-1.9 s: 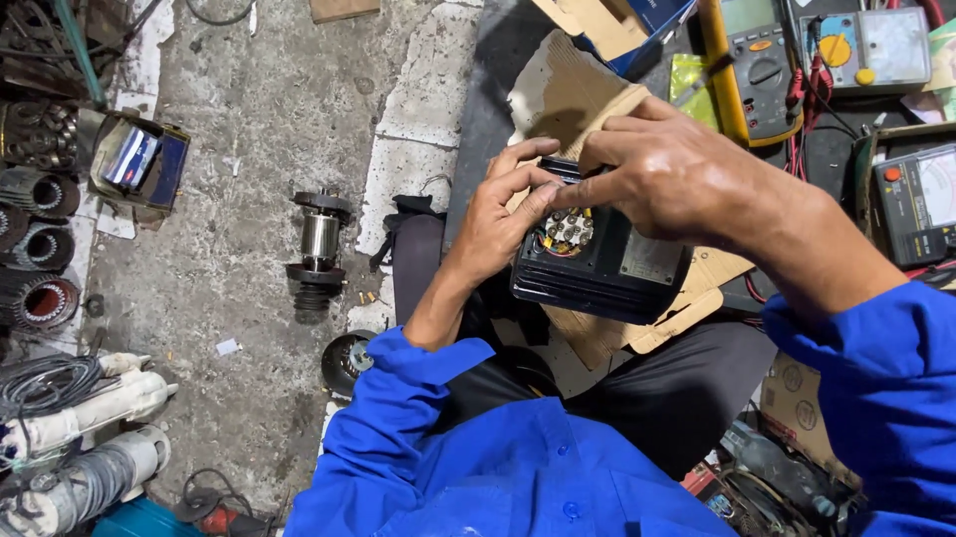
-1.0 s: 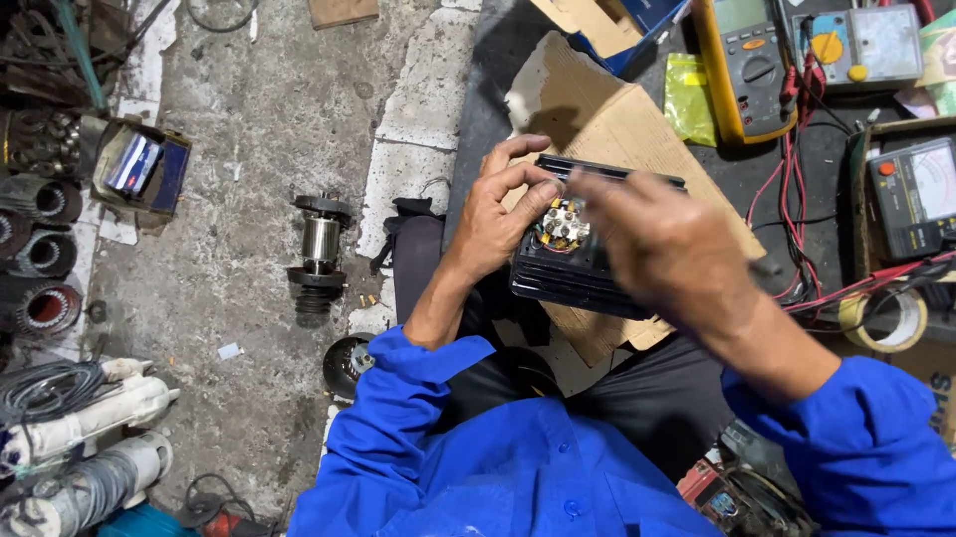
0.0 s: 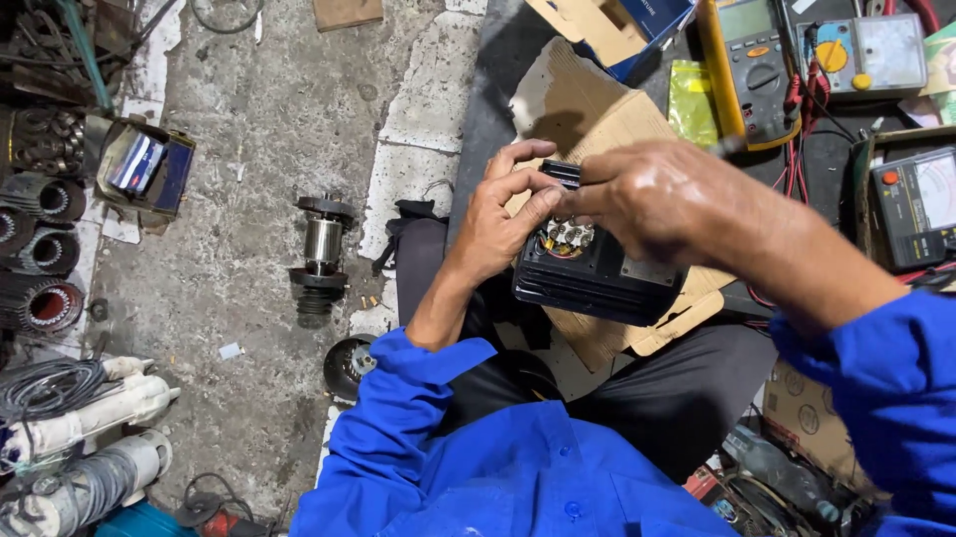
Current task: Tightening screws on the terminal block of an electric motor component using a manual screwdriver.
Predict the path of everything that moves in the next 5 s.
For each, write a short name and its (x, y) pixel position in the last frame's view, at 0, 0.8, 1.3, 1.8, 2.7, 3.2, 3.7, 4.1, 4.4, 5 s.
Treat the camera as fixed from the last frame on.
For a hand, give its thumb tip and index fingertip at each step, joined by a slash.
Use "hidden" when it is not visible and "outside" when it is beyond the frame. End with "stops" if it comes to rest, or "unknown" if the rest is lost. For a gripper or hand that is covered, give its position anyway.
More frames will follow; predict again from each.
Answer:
L-shaped metal socket wrench: (720, 148) (668, 92) (641, 75) (747, 251) (679, 89) (734, 195) (767, 148) (679, 90) (726, 142) (766, 169)
left hand: (557, 198)/(560, 200) (557, 199)/(561, 204) (562, 199)/(564, 202) (562, 200)/(564, 204) (559, 201)/(560, 206) (561, 204)/(561, 208) (560, 203)/(572, 195) (560, 209)/(573, 210) stops
right hand: (608, 205)/(549, 201) (591, 210)/(562, 212) (587, 214)/(555, 217) (593, 230)/(570, 204) (589, 215)/(559, 214) (600, 220)/(560, 200) (636, 209)/(605, 202) (622, 220)/(586, 216) (628, 221)/(582, 208) (645, 228)/(603, 208)

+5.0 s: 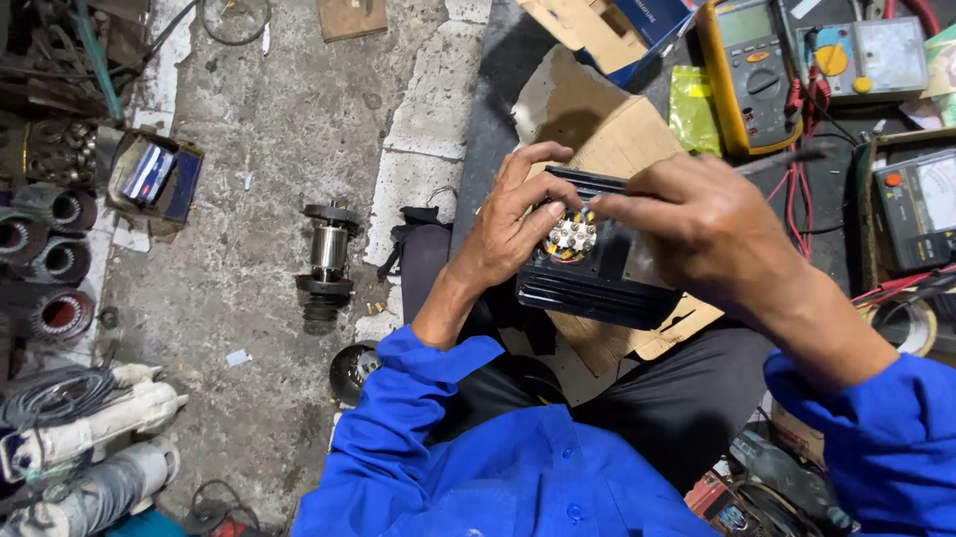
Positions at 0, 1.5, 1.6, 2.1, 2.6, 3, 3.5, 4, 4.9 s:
L-shaped metal socket wrench: (759, 164) (741, 199) (736, 197) (742, 146) (731, 141) (723, 137) (713, 132) hidden hidden
right hand: (641, 226)/(599, 206) (610, 229)/(579, 207) (613, 229)/(579, 208) (649, 222)/(599, 224) (659, 229)/(596, 213) (635, 241)/(609, 230) (642, 219)/(586, 217) (614, 249)/(604, 218) (627, 221)/(603, 221)

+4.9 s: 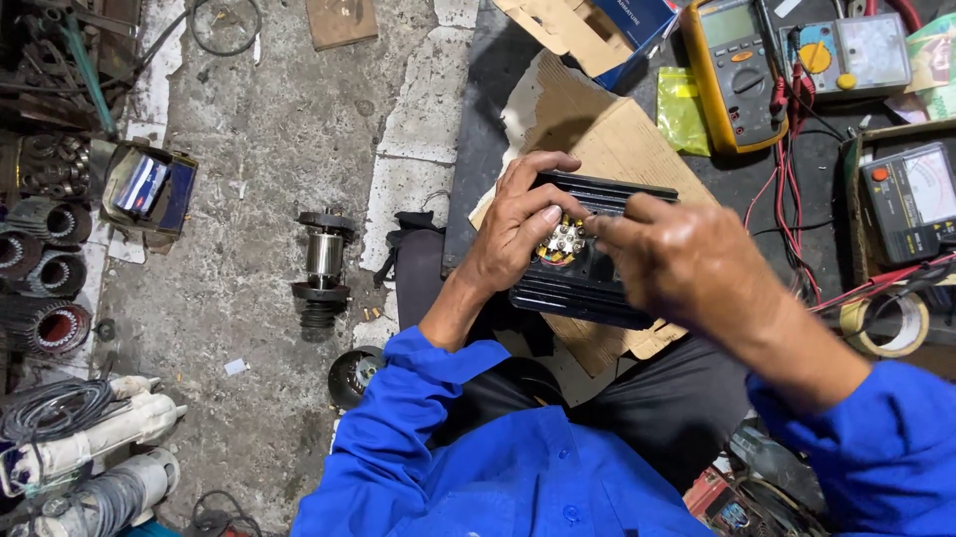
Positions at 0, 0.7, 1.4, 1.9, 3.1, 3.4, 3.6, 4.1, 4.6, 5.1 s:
L-shaped metal socket wrench: hidden (706, 127) (765, 270) (771, 309) (730, 166) (734, 177) (722, 163) (691, 127) (702, 135) (719, 172)
right hand: (621, 223)/(597, 223) (630, 224)/(581, 222) (623, 241)/(587, 215) (635, 222)/(614, 202) (624, 234)/(588, 224) (619, 236)/(591, 223) (634, 234)/(599, 217) (616, 224)/(574, 221) (609, 225)/(571, 223) (601, 230)/(570, 217)

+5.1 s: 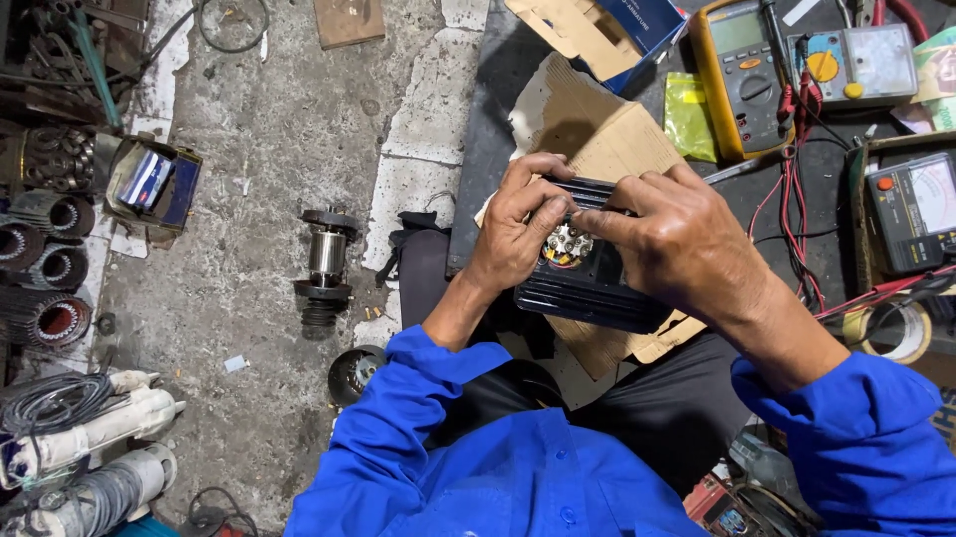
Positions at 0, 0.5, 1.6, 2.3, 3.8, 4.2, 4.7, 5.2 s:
L-shaped metal socket wrench: (729, 173) (772, 144) (713, 161) (725, 205) (761, 196) (791, 193) (710, 131) (736, 162)
right hand: (609, 228)/(578, 215) (634, 197)/(610, 180) (605, 219)/(559, 208) (596, 223)/(556, 201) (632, 228)/(604, 226) (657, 213)/(623, 193) (630, 227)/(579, 217) (631, 231)/(585, 223)

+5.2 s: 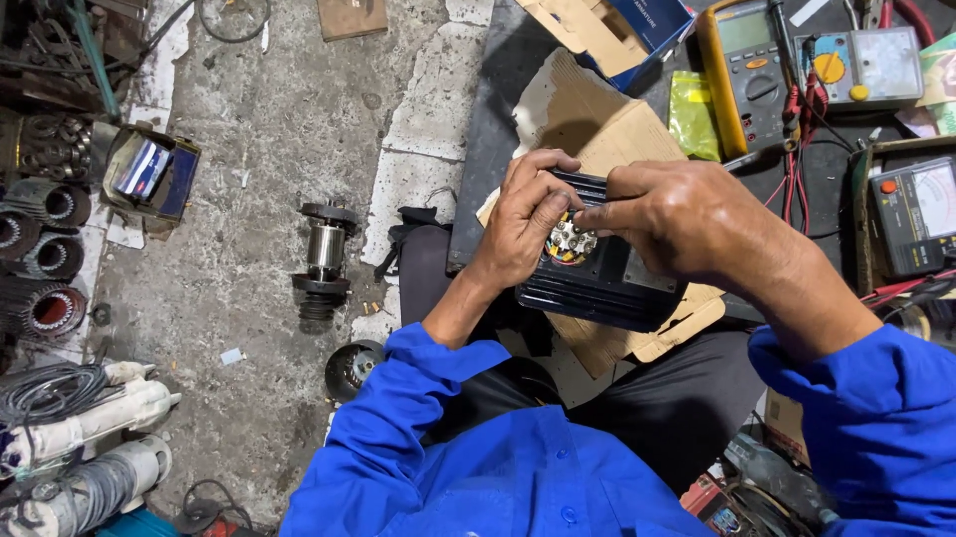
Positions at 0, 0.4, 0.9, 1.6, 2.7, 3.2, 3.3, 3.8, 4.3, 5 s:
L-shaped metal socket wrench: (742, 161) (747, 179) (749, 203) (749, 183) (796, 270) (773, 225) (773, 227) (772, 235) (767, 324) (770, 219)
left hand: (566, 199)/(576, 211) (567, 199)/(576, 209) (567, 200)/(574, 211) (565, 267)/(585, 218) (572, 264)/(587, 216) (571, 263)/(585, 215) (570, 264)/(584, 216) (584, 264)/(592, 210) (582, 267)/(589, 212) (572, 270)/(589, 220)
right hand: (635, 229)/(589, 221) (614, 225)/(584, 225) (613, 229)/(586, 222) (642, 247)/(603, 238) (668, 251)/(633, 209) (637, 234)/(604, 235) (627, 246)/(599, 236) (623, 242)/(607, 237) (617, 254)/(605, 256) (623, 247)/(603, 245)

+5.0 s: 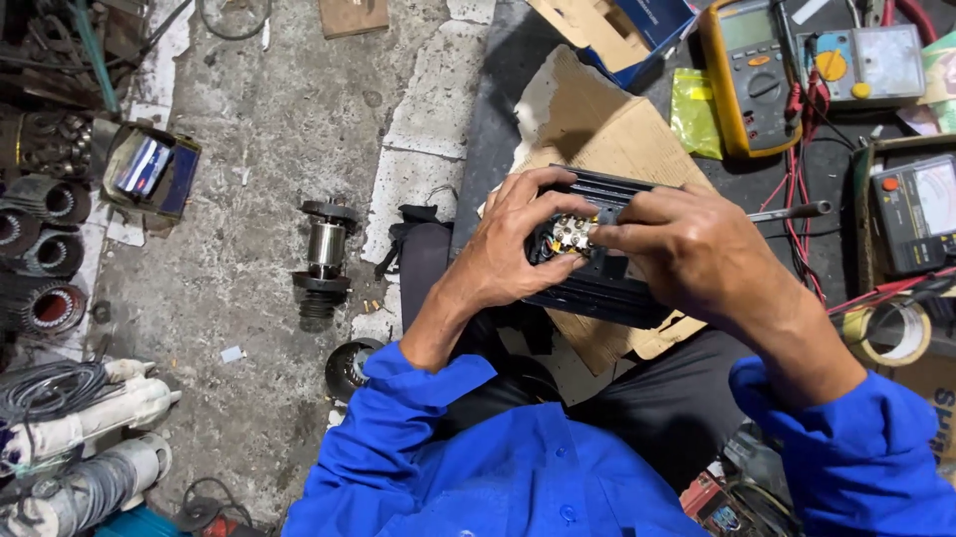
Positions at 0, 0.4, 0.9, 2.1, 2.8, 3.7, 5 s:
L-shaped metal socket wrench: (771, 215) (760, 345) hidden (768, 248) (731, 178) (750, 209) (755, 342)
left hand: (572, 267)/(588, 216) (583, 267)/(591, 212) (583, 268)/(590, 213) (583, 269)/(590, 214) (573, 268)/(558, 225) (568, 268)/(572, 192) (566, 265)/(571, 192)
right hand: (623, 243)/(603, 241) (612, 246)/(602, 243) (629, 243)/(612, 234) (615, 240)/(605, 248) (601, 228)/(589, 236) (600, 236)/(593, 237) (587, 243)/(573, 250)

